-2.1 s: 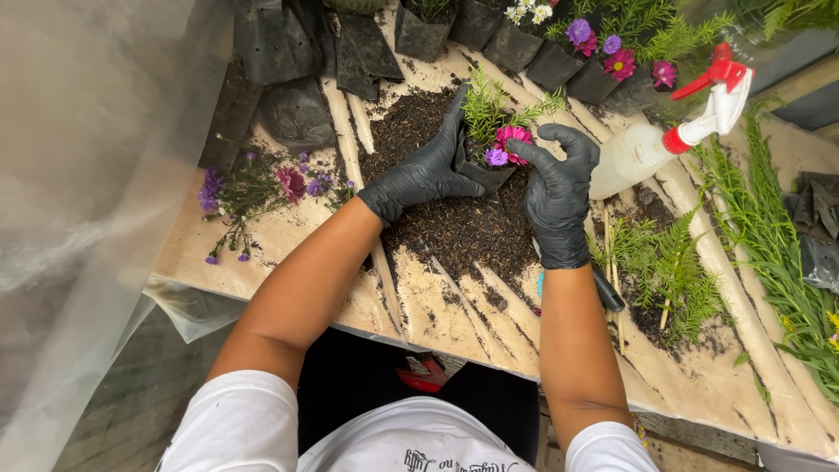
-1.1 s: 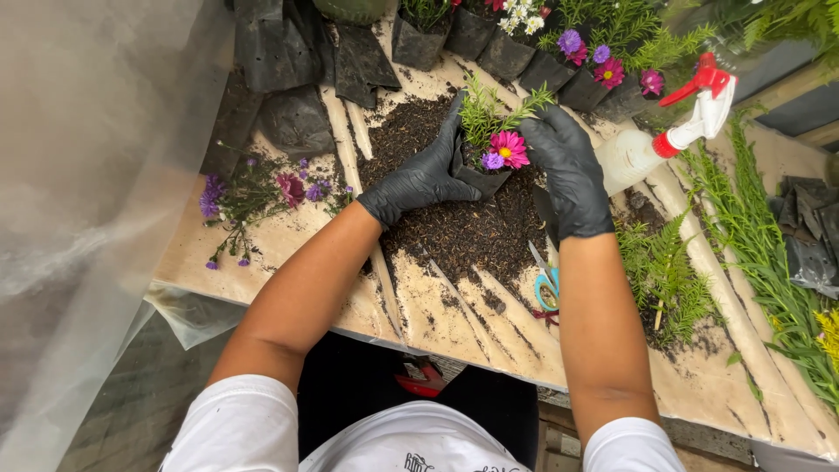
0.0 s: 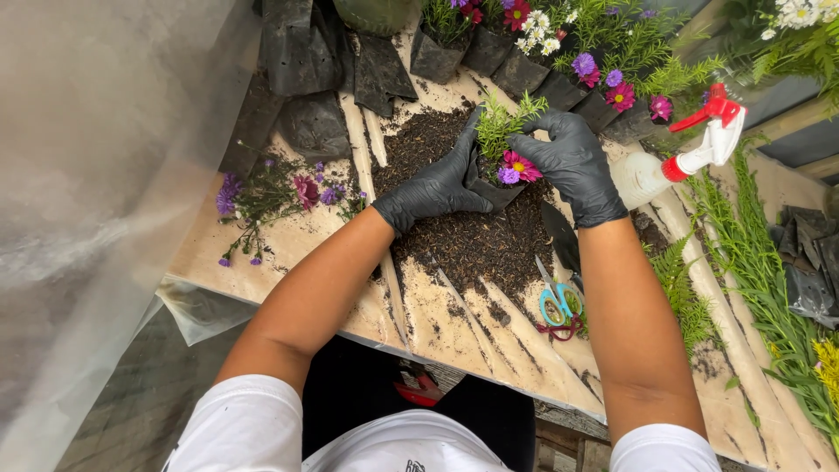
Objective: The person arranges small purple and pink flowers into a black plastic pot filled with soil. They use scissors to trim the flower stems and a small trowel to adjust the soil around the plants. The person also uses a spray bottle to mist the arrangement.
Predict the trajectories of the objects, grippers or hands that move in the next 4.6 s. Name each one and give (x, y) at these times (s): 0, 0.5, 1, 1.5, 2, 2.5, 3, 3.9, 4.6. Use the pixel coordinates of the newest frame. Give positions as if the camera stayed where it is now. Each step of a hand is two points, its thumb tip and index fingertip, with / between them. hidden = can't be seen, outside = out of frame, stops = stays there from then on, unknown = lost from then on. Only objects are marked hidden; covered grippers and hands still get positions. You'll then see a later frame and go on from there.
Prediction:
black plastic pot with pink and purple flowers: (498, 181) (498, 181) (498, 180) (498, 180) (496, 182) (483, 180) (475, 178) stops
left hand: (503, 208)/(485, 101) (499, 212)/(483, 111) (501, 214)/(484, 116) (492, 209)/(477, 118) (500, 207)/(484, 114) (481, 214)/(477, 151) (460, 204)/(462, 125) (480, 175)/(485, 143) (485, 167)/(491, 139)
right hand: (510, 131)/(521, 128) (508, 141)/(520, 140) (500, 143)/(517, 141) (536, 134)/(540, 120) (546, 162)/(539, 133) (499, 205)/(526, 157) (492, 202)/(520, 164) stops

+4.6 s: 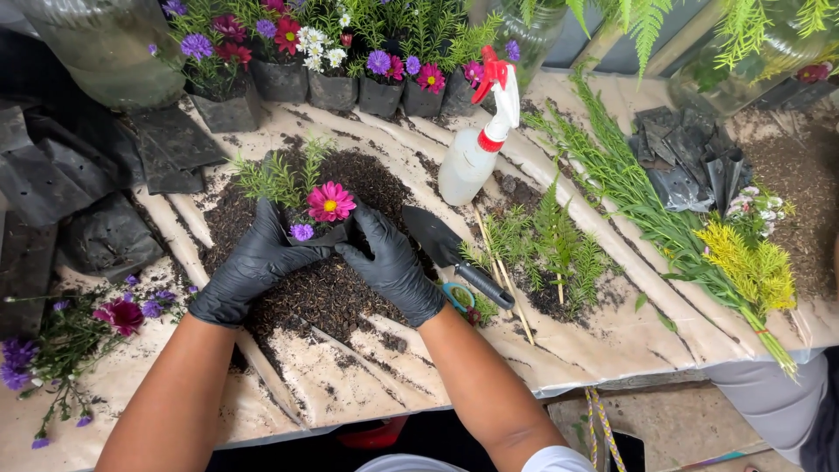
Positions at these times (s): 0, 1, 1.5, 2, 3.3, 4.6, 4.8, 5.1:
left hand: (315, 219)/(318, 183) (333, 243)/(320, 183) (319, 240)/(312, 177) (327, 242)/(320, 184) (318, 228)/(317, 180) (328, 252)/(312, 183) stops

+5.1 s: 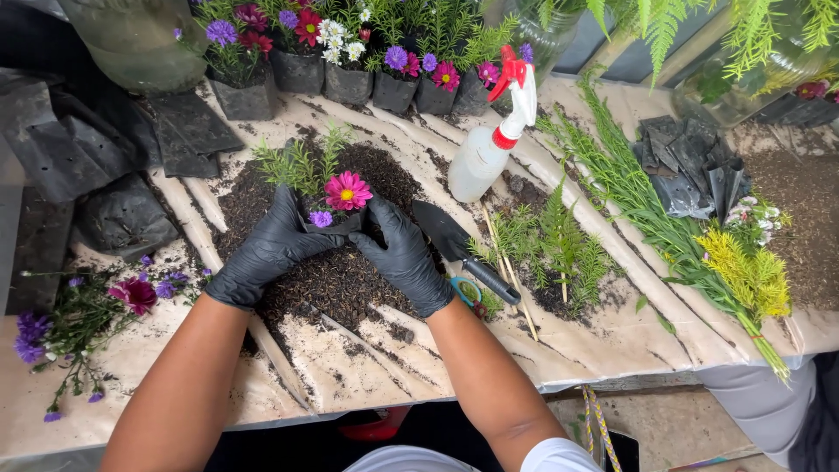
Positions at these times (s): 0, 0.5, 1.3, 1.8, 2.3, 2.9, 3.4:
left hand: (344, 241)/(327, 174) (348, 241)/(309, 163) (351, 249)/(319, 175) (350, 244)/(309, 163) (345, 245)/(297, 156) (346, 247)/(301, 159) (341, 248)/(290, 149)
right hand: (352, 231)/(360, 194) (336, 243)/(337, 189) (338, 251)/(333, 169) (327, 249)/(320, 175) (355, 248)/(364, 159) (350, 247)/(353, 180) (355, 252)/(347, 209)

